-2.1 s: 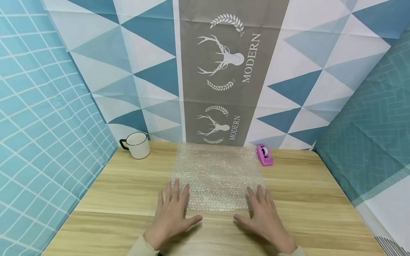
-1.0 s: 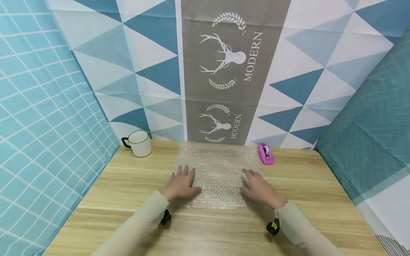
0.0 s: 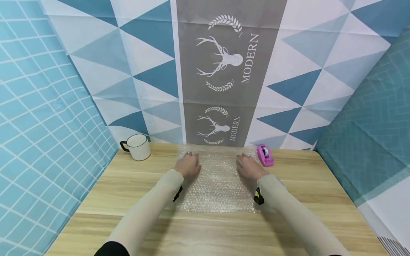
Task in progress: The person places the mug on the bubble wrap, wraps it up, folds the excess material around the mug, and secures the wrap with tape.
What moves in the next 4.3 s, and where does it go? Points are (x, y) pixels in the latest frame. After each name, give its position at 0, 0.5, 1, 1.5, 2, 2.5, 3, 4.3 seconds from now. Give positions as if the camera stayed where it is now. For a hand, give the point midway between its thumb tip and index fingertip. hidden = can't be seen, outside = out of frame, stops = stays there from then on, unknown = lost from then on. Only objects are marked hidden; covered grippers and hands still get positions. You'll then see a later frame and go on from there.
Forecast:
clear bubble wrap sheet: (218, 177) (219, 177) (219, 180) (218, 186) (217, 190) stops
left hand: (195, 161) (196, 170) (196, 175) (195, 174) (194, 180) stops
right hand: (234, 161) (234, 165) (235, 170) (236, 175) (236, 180) (236, 182) (238, 173) (237, 171)

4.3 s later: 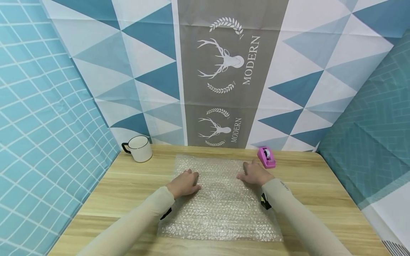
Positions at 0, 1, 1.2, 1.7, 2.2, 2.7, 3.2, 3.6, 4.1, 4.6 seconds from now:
left hand: (195, 185) (191, 182) (184, 175) (162, 156) (149, 149) (147, 150) (142, 152) (141, 153) (143, 154) (146, 157)

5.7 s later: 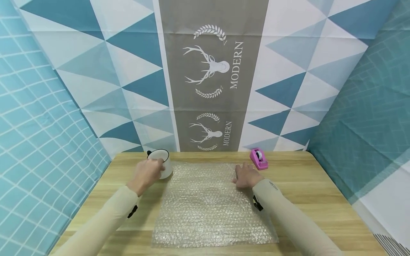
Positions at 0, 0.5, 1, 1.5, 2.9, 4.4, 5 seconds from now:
white mug with black rim and handle: (160, 164) (176, 167) (186, 171) (191, 174) (207, 180) (212, 184) (212, 184)
left hand: (158, 169) (173, 174) (183, 179) (188, 181) (204, 188) (206, 192) (208, 191)

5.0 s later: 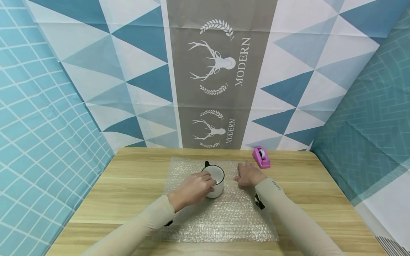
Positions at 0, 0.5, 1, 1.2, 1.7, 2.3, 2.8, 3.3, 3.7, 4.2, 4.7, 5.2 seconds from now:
left hand: (210, 189) (211, 187) (207, 189) (209, 188) (198, 169) (179, 153) (174, 154) (169, 167) (170, 163) (172, 160) (178, 161) (185, 164)

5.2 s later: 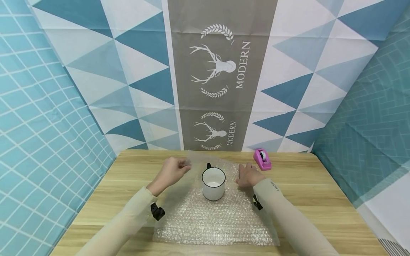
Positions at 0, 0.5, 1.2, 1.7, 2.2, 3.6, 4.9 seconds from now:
left hand: (187, 166) (189, 164) (200, 169) (205, 173) (203, 181) (204, 185) (201, 182)

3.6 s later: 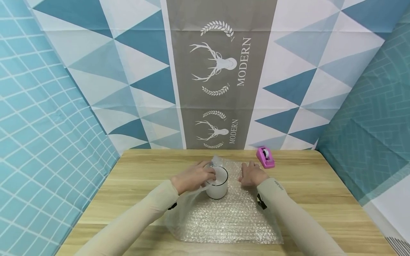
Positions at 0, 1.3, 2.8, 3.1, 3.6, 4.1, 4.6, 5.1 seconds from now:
right hand: (239, 177) (239, 177) (240, 175) (244, 185) (253, 211) (262, 234) (265, 239) (268, 226)

